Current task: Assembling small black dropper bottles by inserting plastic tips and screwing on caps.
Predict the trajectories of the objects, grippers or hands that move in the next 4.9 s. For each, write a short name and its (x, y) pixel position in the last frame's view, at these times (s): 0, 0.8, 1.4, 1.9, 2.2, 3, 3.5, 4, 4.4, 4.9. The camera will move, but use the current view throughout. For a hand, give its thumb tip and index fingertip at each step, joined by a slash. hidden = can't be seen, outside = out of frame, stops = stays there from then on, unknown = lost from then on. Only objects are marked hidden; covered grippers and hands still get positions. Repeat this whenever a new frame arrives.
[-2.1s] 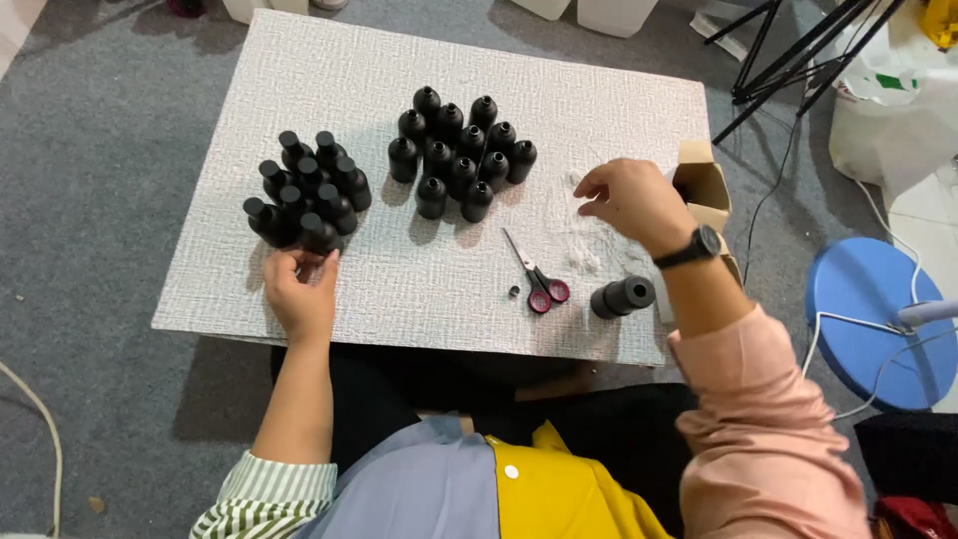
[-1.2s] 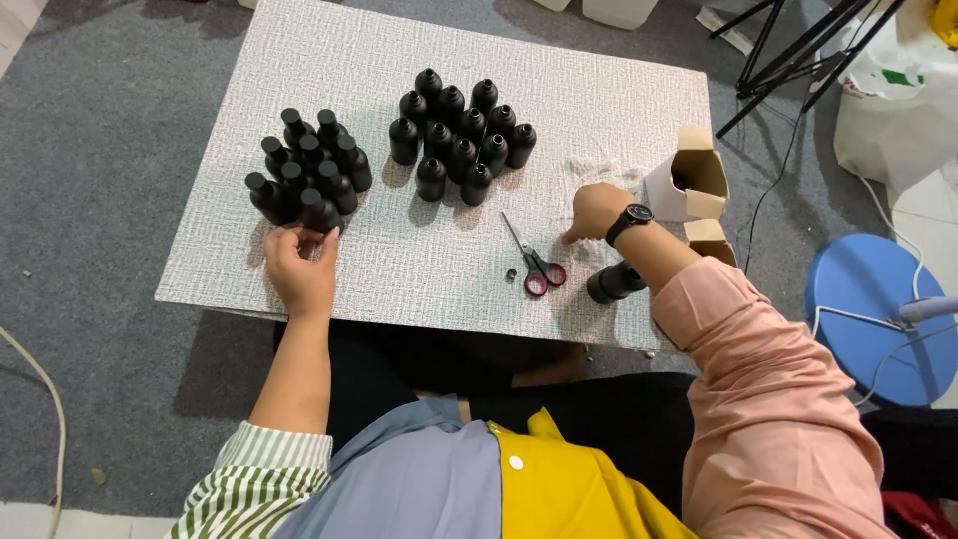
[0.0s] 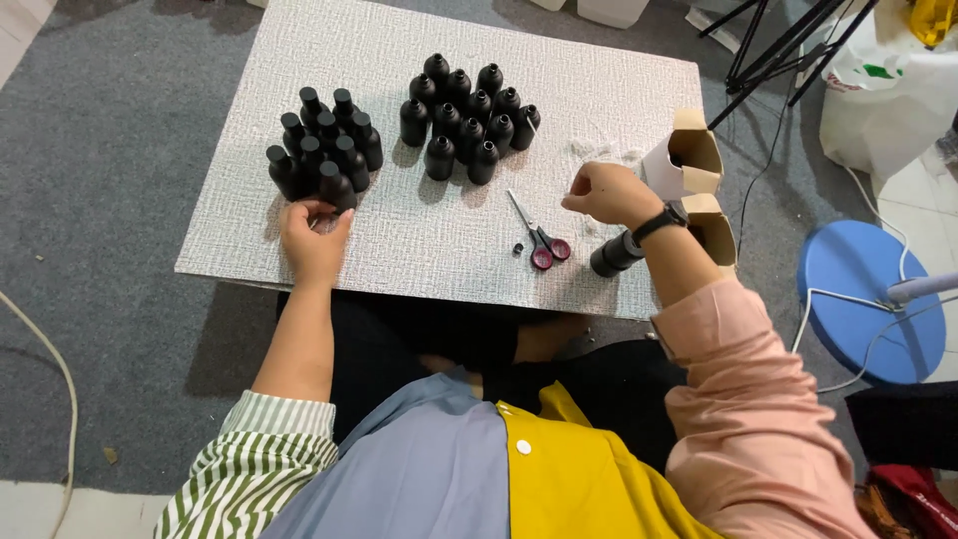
scissors with black and pink handles: (539, 235) (539, 235) (539, 233) (543, 218) (554, 215) (536, 236) (526, 240) (539, 210) (535, 215) (526, 220)
clear plastic tip with thin tube: (569, 196) (467, 261) (465, 237) (469, 225) (486, 214) (512, 188) (504, 207) (512, 173) (512, 160) (515, 179)
left hand: (351, 213)/(328, 214) (459, 238)/(456, 233) (456, 208)/(449, 206) (464, 212)/(468, 199) (481, 203)/(489, 197) (499, 192)/(505, 192) (503, 203)/(506, 199) (504, 170)/(510, 162) (509, 164)/(518, 155) (514, 189)/(510, 170)
right hand: (569, 201)/(581, 196) (472, 279)/(487, 256) (546, 254)/(563, 247) (550, 239)/(550, 238) (538, 239)/(542, 231) (515, 278)/(525, 240) (512, 281)/(520, 248) (521, 250)/(538, 219) (515, 254)/(534, 225) (510, 259)/(531, 232)

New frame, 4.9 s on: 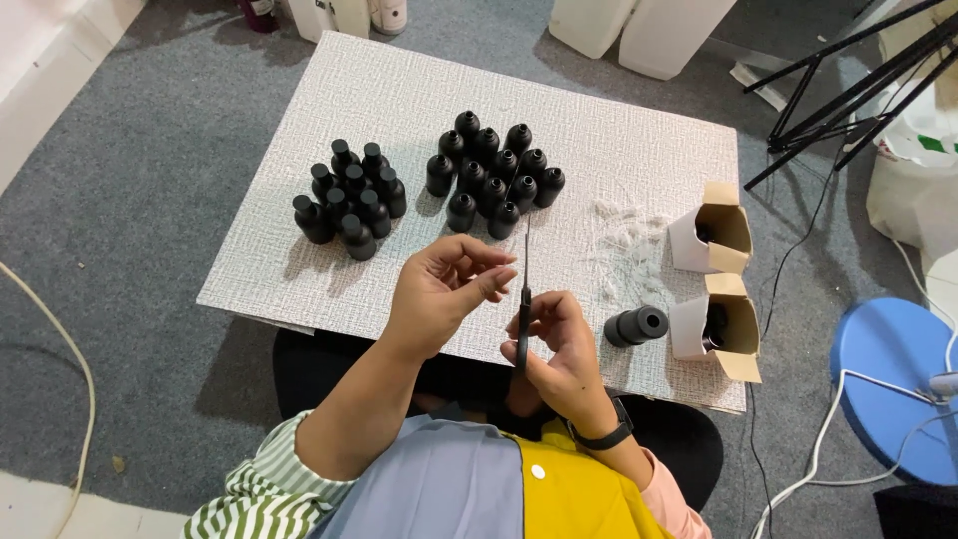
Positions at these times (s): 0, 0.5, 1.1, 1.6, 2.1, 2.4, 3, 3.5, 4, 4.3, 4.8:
left hand: (508, 278)/(507, 258) (518, 285)/(512, 274) (520, 290)/(516, 279) (520, 291)/(519, 273) (522, 290)/(521, 275) (521, 293)/(522, 273) (520, 293)/(520, 272) (521, 295)/(521, 272) stops

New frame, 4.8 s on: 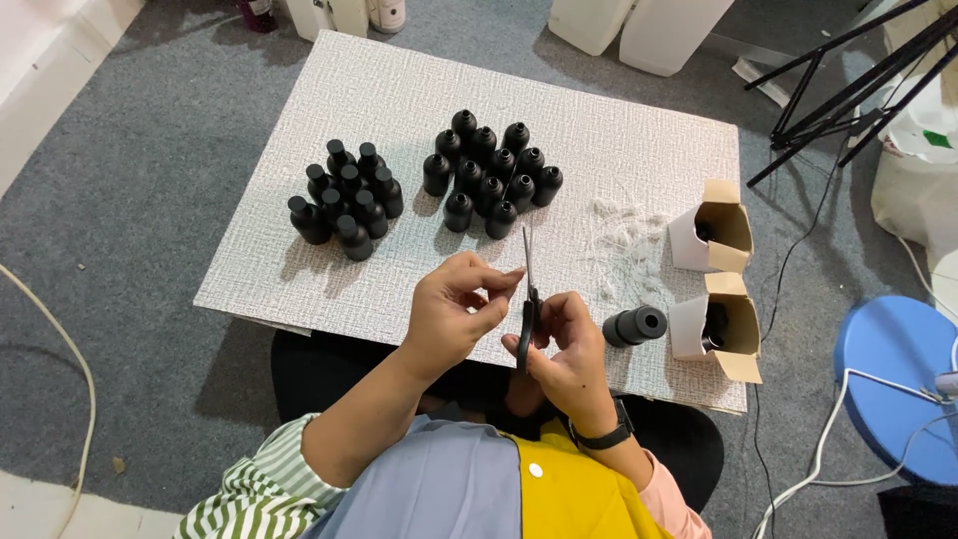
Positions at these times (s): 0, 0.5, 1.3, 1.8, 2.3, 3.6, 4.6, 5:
scissors with black and pink handles: (531, 296) (533, 289) (540, 295) (561, 298) (541, 293) stops
small black bottle: (546, 186) (546, 186) (546, 186) (546, 186) (546, 186) (535, 180) (503, 240) (489, 286)
clear plastic tip with thin tube: (518, 281) (521, 274) (534, 278) (483, 287) (484, 296) hidden hidden hidden
left hand: (513, 301)/(518, 277) (518, 283)/(525, 271) (528, 286)/(535, 277) (485, 274)/(492, 262) (480, 261)/(490, 243) (516, 278)/(496, 222) (509, 270)/(489, 228) (488, 294)/(496, 287)
right hand: (501, 339)/(537, 324) (511, 315)/(536, 317) (524, 310)/(539, 326) (558, 324)/(570, 332) (549, 309)/(545, 302) (536, 199)/(567, 158) (505, 251)/(521, 222) (513, 291)/(521, 269)

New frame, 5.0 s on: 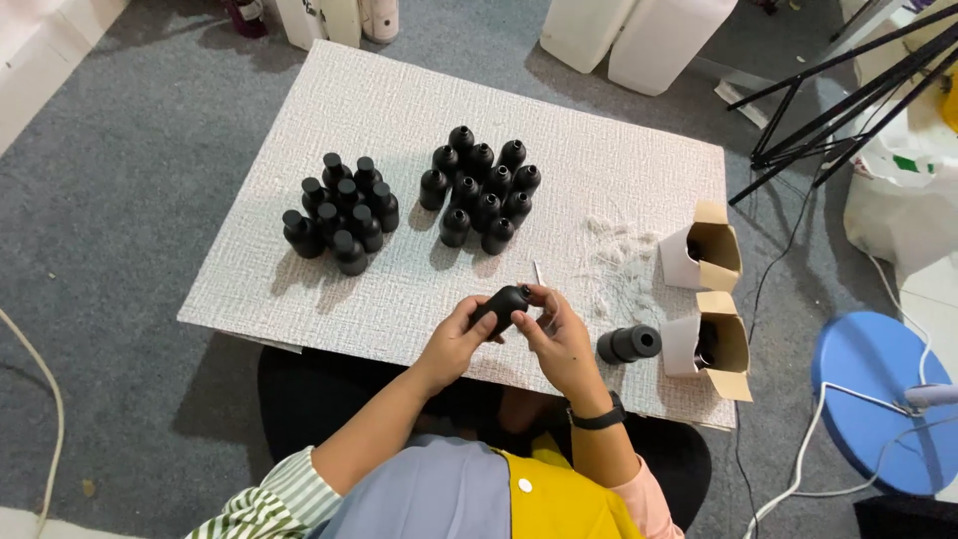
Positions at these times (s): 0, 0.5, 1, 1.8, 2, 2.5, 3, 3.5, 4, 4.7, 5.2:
small black bottle: (498, 310) (474, 315) (470, 310) (466, 298) (464, 296) (469, 303) (473, 311) (474, 313) (472, 320) (478, 332) (479, 332)
clear plastic tip with thin tube: hidden (572, 328) (611, 324) (634, 329) (637, 329) (618, 331) (579, 327) (560, 325) (552, 327) (533, 326) (529, 326)
left hand: (492, 315)/(499, 307) (464, 307)/(476, 310) (465, 319)/(467, 293) (464, 318)/(460, 275) (462, 317)/(458, 274) (463, 325)/(460, 276) (465, 333)/(464, 279) (464, 337)/(465, 284) (462, 343)/(462, 292) (466, 355)/(467, 299) (465, 347)/(469, 304)
right hand: (519, 313)/(526, 290) (566, 334)/(566, 309) (595, 333)/(606, 306) (629, 337)/(645, 326) (633, 336)/(647, 326) (614, 337)/(626, 326) (586, 329)/(590, 319) (569, 320)/(566, 315) (565, 320)/(557, 315) (541, 317)/(537, 315) (540, 321)/(534, 316)

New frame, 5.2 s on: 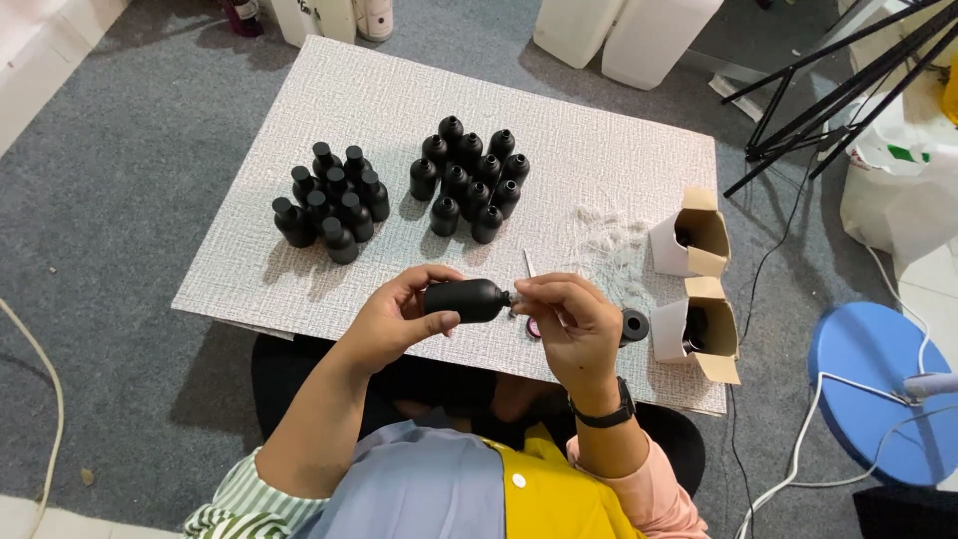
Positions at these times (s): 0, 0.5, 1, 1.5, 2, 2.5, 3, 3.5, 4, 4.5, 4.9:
small black bottle: (464, 301) (469, 308) (475, 313) (482, 318) (485, 318) (487, 316) (488, 312) (511, 309) (510, 326) (487, 350) (458, 358)
clear plastic tip with thin tube: (515, 298) (513, 304) (517, 311) (524, 314) (526, 314) (529, 309) (534, 304) (546, 280) (541, 291) (515, 319) (476, 330)
left hand: (454, 320)/(458, 279) (461, 320)/(467, 287) (465, 300)/(476, 309) (472, 303)/(484, 317) (482, 312)/(488, 323) (487, 320)/(493, 314) (488, 316)/(494, 305) (506, 286)/(524, 294) (509, 298)/(525, 306) (506, 314)/(516, 314) (473, 321)/(484, 332)
right hand: (525, 293)/(519, 288) (516, 305)/(514, 296) (515, 314)/(515, 307) (523, 314)/(521, 314) (527, 324)/(530, 311) (526, 319)/(530, 303) (528, 304)/(528, 294) (541, 287)/(541, 274) (542, 298)/(544, 291) (508, 331)/(505, 314) (544, 307)/(548, 286)

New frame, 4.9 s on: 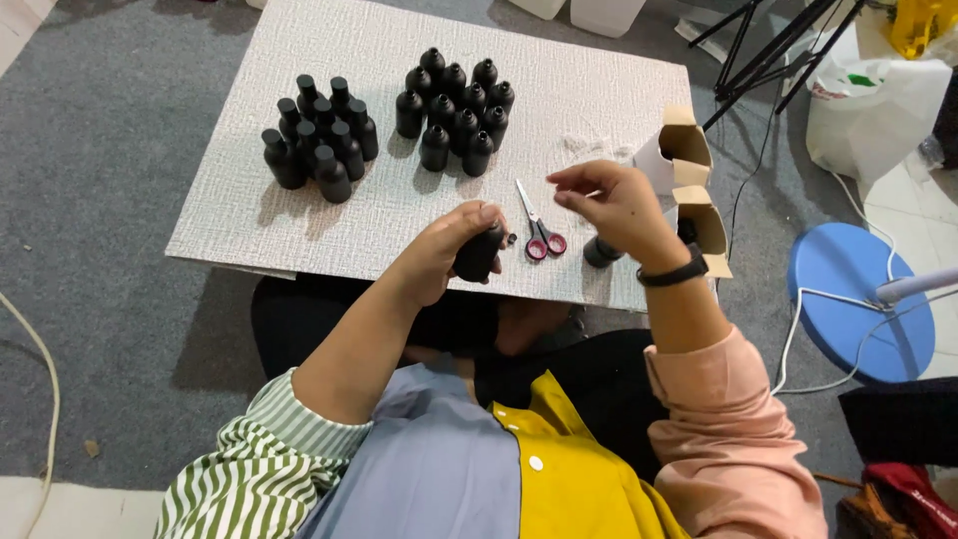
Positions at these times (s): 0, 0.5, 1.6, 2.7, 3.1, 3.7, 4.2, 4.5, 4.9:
small black bottle: (477, 252) (436, 263) (447, 246) (496, 225) (503, 225) (500, 224) (499, 226) (470, 237) (452, 253)
clear plastic tip with thin tube: (493, 222) (453, 232) (460, 203) (503, 180) (511, 188) (507, 180) (506, 189) (474, 203) (456, 219)
small black cap: hidden hidden hidden hidden hidden hidden (645, 128) (542, 203) (519, 225)
left hand: (491, 206)/(499, 228) (444, 219)/(465, 239) (459, 200)/(481, 217) (510, 179)/(524, 198) (512, 170)/(528, 191) (507, 167)/(522, 194) (506, 175)/(518, 200) (471, 187)/(484, 207) (452, 202)/(466, 222)
right hand: (555, 201)/(557, 182) (663, 147)/(669, 141) (691, 146)/(689, 142) (672, 154)/(674, 151) (671, 152)/(669, 149) (674, 145)/(673, 143) (652, 116)/(647, 115) (548, 212)/(540, 198) (524, 229)/(522, 226)

